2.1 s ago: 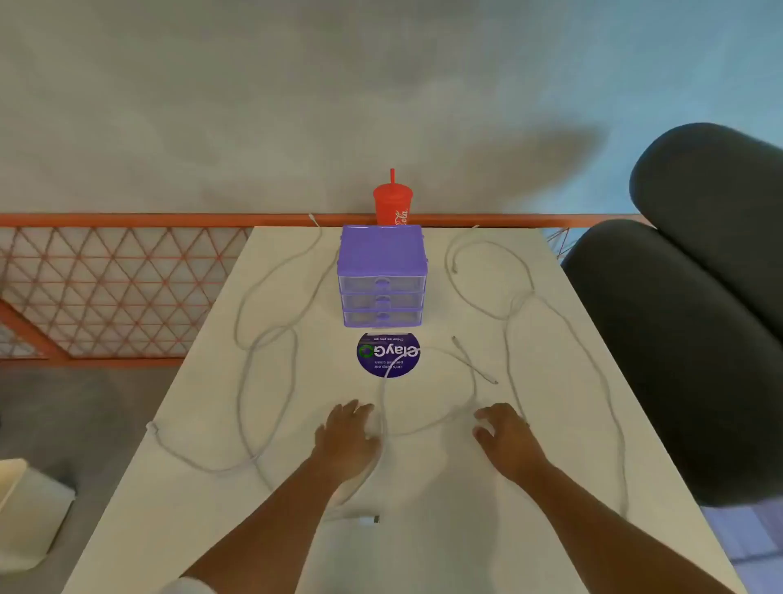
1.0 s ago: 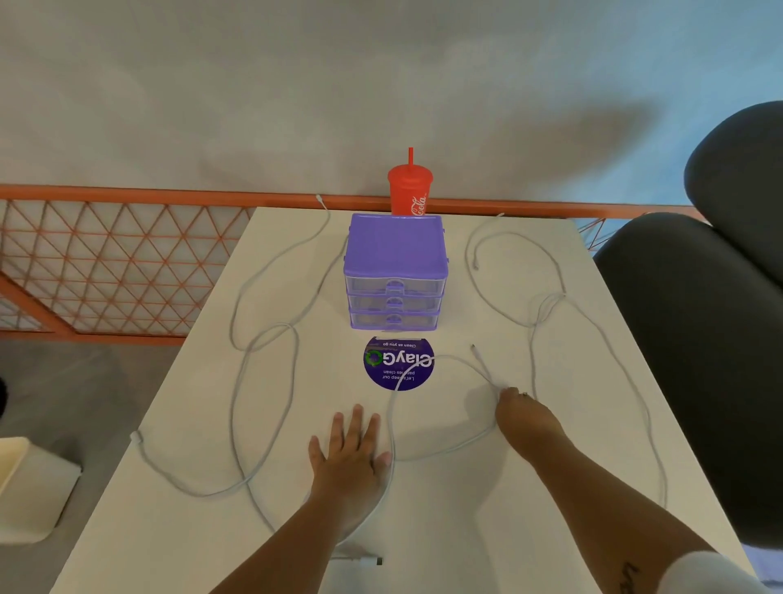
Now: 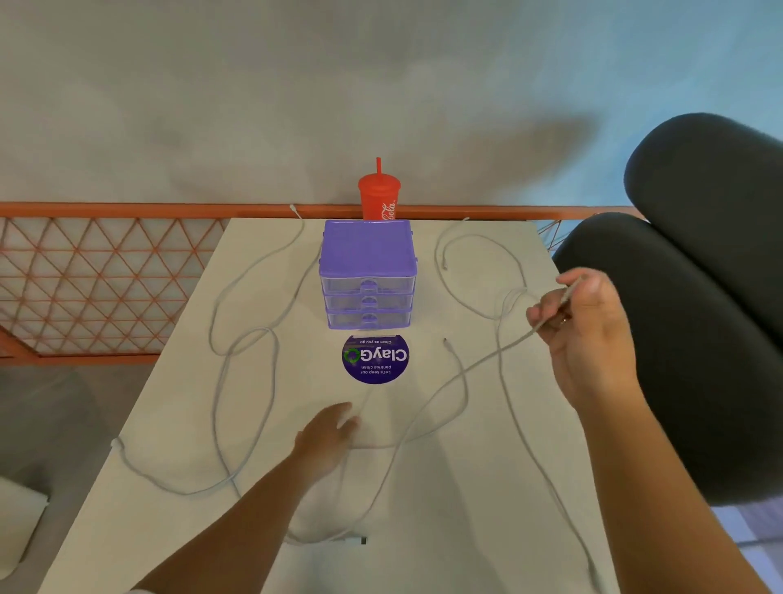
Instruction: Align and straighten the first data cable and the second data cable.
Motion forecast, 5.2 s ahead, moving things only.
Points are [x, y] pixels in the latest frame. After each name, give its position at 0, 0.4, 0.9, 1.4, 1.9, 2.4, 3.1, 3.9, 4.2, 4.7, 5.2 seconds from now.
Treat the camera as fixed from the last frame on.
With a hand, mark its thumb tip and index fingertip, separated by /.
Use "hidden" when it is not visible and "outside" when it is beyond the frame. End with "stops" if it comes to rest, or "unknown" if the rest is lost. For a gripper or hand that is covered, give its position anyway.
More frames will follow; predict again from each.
white data cable: [336, 534] [288, 593] outside [257, 562] [332, 576] [373, 563] [416, 430] [448, 568] [433, 487] [400, 397] [425, 524]
left hand: [355, 415]/[352, 402] [341, 334]/[368, 380] [382, 382]/[380, 468] [257, 365]/[228, 422] [218, 467]/[187, 515] [158, 553]/[137, 570] [157, 556]/[137, 583] [172, 549]/[150, 541] [168, 552]/[137, 580] [168, 549]/[136, 568] [169, 560]/[138, 585]
right hand: [588, 265]/[554, 275] [437, 317]/[431, 312] [335, 421]/[331, 418] [421, 380]/[412, 424] [342, 473]/[393, 498] [363, 588]/[385, 585] [422, 449]/[455, 469] [482, 590]/outside [518, 484]/[541, 514] [550, 352]/[568, 345] [590, 537]/[621, 536]

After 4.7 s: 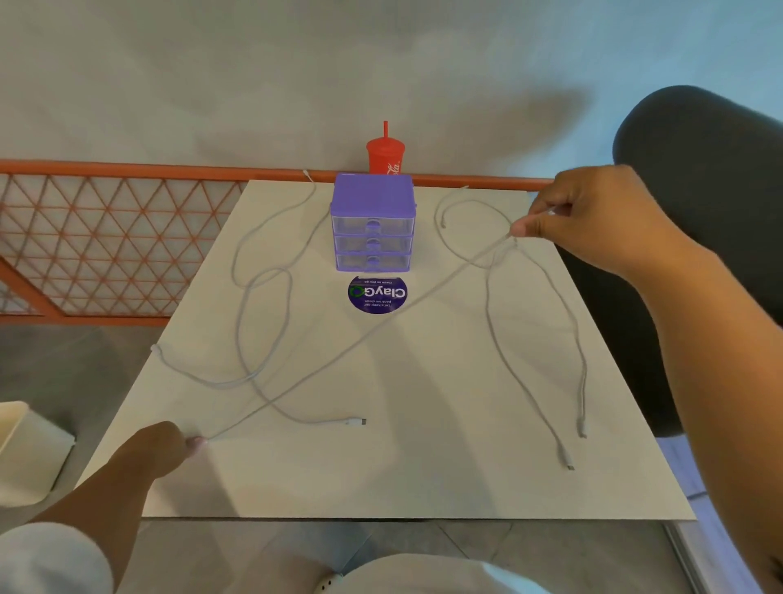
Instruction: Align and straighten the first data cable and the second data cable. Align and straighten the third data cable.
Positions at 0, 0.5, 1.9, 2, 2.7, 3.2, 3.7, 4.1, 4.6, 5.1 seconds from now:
white data cable: [398, 315] [418, 432] [422, 452] [426, 453] [418, 456] [422, 462] [406, 442] [373, 422] [364, 412] [503, 440]
white data cable: [504, 246] [504, 246] [504, 246] [504, 246] [504, 245] [506, 246] [520, 281] [427, 284] [436, 283] [437, 282]
left hand: [200, 430]/[173, 446] [201, 440]/[175, 459] [224, 438]/[179, 459] [222, 438]/[176, 460] [220, 433]/[172, 457] [218, 438]/[181, 458] [197, 379]/[235, 348] [250, 321]/[272, 302] [278, 324]/[297, 314] [242, 271]/[305, 309]
right hand: [507, 220]/[523, 222] [555, 432]/[582, 434] [551, 431]/[553, 429] [560, 436]/[558, 432] [541, 403]/[529, 390] [563, 423]/[556, 410] [405, 276]/[398, 266] [263, 312]/[264, 301] [264, 332]/[268, 315] [266, 335]/[267, 309]

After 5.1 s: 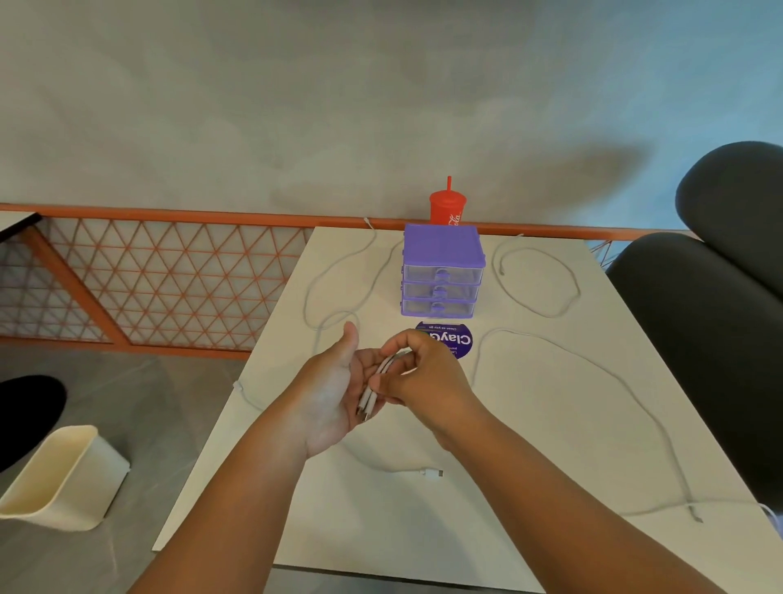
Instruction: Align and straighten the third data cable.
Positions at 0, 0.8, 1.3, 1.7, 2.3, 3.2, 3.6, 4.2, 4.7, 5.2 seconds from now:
white data cable: [636, 513] [613, 513] [596, 481] [592, 482] [567, 514] [521, 514] [523, 511] [515, 502] [527, 493] [537, 517]
white data cable: [511, 332] [513, 332] [504, 356] [493, 367] [493, 434] [521, 513] [523, 511] [514, 502] [533, 448] [537, 498]
left hand: [353, 322]/[410, 360] [385, 348]/[376, 416] [312, 370]/[285, 390] [287, 359]/[248, 379] [309, 470]/[281, 483] [301, 466]/[285, 484] [298, 468]/[280, 489] [293, 469]/[275, 470] [293, 465]/[290, 469] [295, 462]/[280, 465]
right hand: [373, 384]/[378, 359] [352, 415]/[366, 381] [426, 419]/[431, 420] [429, 410]/[435, 422] [461, 495]/[473, 499] [570, 514]/[596, 527] [575, 507]/[599, 512] [628, 502]/[644, 497] [724, 414]/[706, 422] [717, 541]/[747, 548]

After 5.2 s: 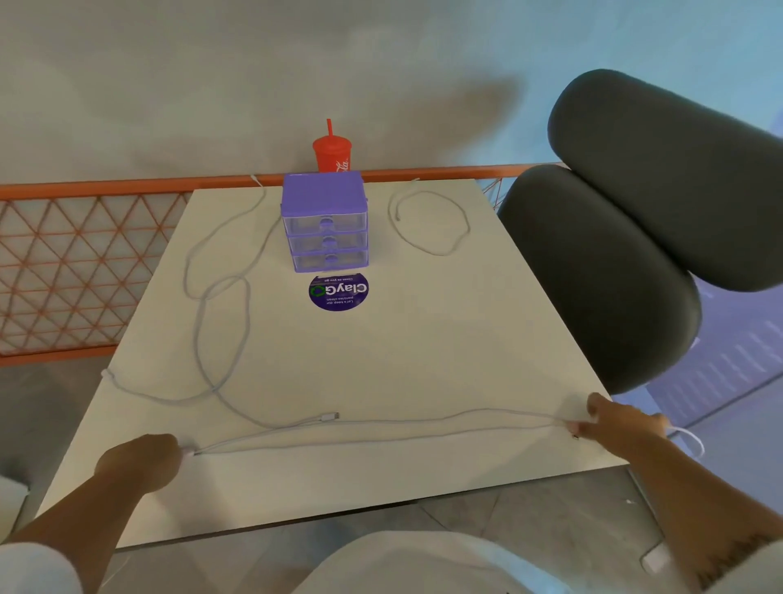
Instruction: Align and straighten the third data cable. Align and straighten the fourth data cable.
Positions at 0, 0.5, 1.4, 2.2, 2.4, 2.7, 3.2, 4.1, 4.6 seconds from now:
white data cable: [428, 435] [425, 410] [409, 426] [404, 428] [409, 428] [398, 432] [385, 436] [320, 440] [382, 434]
white data cable: [428, 419] [425, 405] [409, 425] [405, 421] [409, 421] [398, 426] [380, 434] [312, 428] [382, 426]
left hand: [187, 438]/[172, 445] [181, 438]/[171, 451] [181, 440]/[171, 444] [182, 442]/[182, 448] [183, 440]/[186, 447] [186, 443]/[187, 452] [190, 444]/[191, 451] [188, 446]/[188, 454] [180, 442]/[180, 463]
right hand: [569, 420]/[591, 420] [617, 383]/[604, 360] [641, 392]/[639, 374] [599, 396]/[581, 373] [486, 404]/[469, 375] [433, 417]/[404, 407] [345, 402]/[346, 401] [283, 395]/[279, 403] [267, 418]/[259, 414]

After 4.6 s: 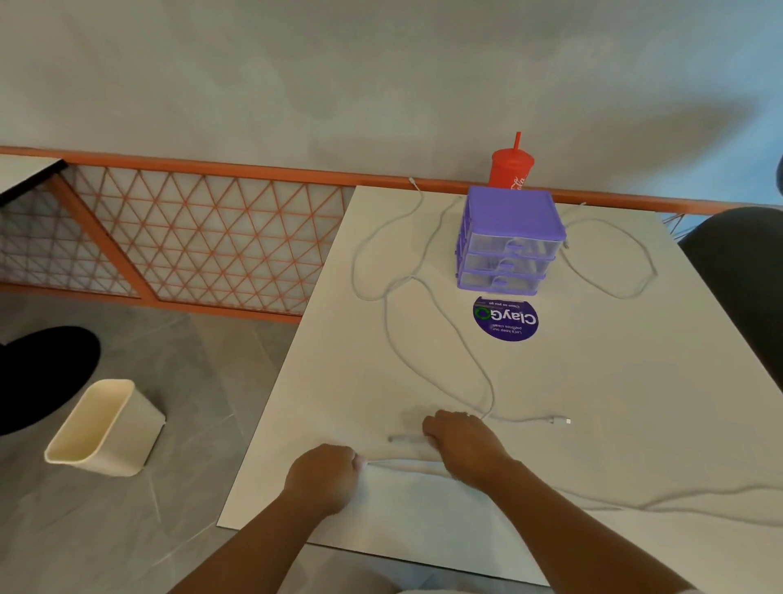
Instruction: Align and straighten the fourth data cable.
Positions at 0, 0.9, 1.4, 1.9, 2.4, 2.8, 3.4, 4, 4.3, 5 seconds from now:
white data cable: [581, 507] [649, 526] [655, 530] [645, 517] [583, 500] [590, 509] [579, 488] [539, 441] [540, 403] [553, 467]
white data cable: [581, 497] [649, 510] [656, 512] [646, 500] [584, 478] [590, 502] [574, 462] [539, 438] [540, 400] [554, 465]
white data cable: [405, 278] [425, 297] [428, 298] [429, 296] [427, 294] [427, 294] [523, 377] [595, 400] [585, 391] [535, 457]
left hand: [356, 446]/[352, 466] [405, 427]/[426, 427] [419, 431]/[446, 427] [418, 423]/[445, 420] [399, 343]/[415, 406] [407, 407]/[393, 454] [319, 427]/[300, 442] [338, 426]/[335, 432] [338, 426]/[336, 434] [331, 427]/[335, 429]
right hand: [437, 444]/[429, 437] [395, 424]/[392, 427] [401, 431]/[399, 433] [405, 431]/[400, 430] [392, 411]/[401, 412] [377, 438]/[388, 423] [497, 449]/[479, 433] [600, 444]/[591, 429] [614, 391]/[623, 380] [722, 509]/[730, 503]

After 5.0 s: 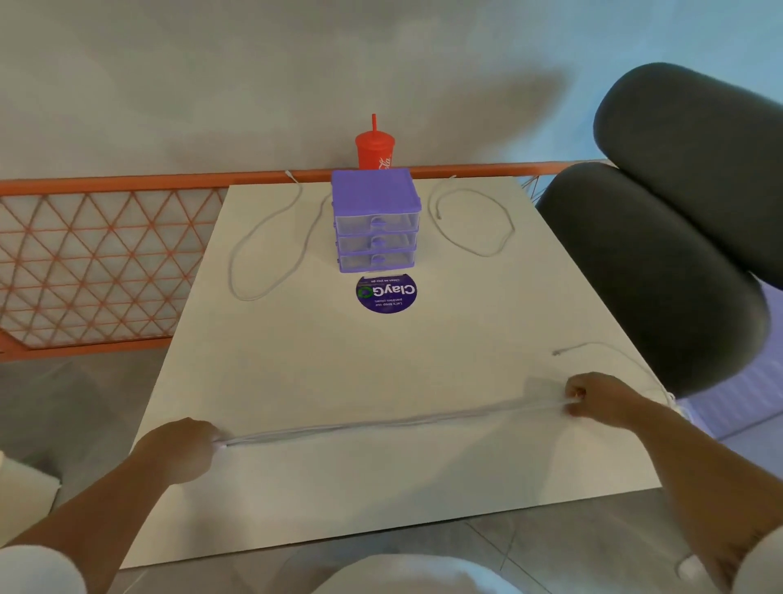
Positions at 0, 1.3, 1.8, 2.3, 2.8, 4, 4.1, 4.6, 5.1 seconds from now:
white data cable: [434, 418] [454, 419] [422, 413] [436, 412] [449, 422] [434, 411] [440, 411] [436, 420] [435, 420]
white data cable: [434, 415] [453, 414] [422, 410] [437, 408] [448, 408] [437, 404] stops
white data cable: [434, 414] [446, 405] [422, 408] [437, 404] [453, 393] [436, 396] stops
left hand: [218, 437]/[227, 438] [206, 443]/[212, 448] [207, 432]/[205, 448] [223, 433]/[202, 452] [208, 429]/[196, 446] [208, 425]/[199, 437] [209, 427]/[199, 439] [211, 422]/[204, 430] [211, 421]/[205, 429]
right hand: [567, 415]/[570, 409] [480, 431]/[472, 408] [488, 400]/[499, 407] [574, 388]/[571, 389] [668, 332]/[663, 316] [604, 378]/[600, 361] [610, 391]/[605, 386] [626, 392]/[609, 386] [614, 382]/[605, 369]

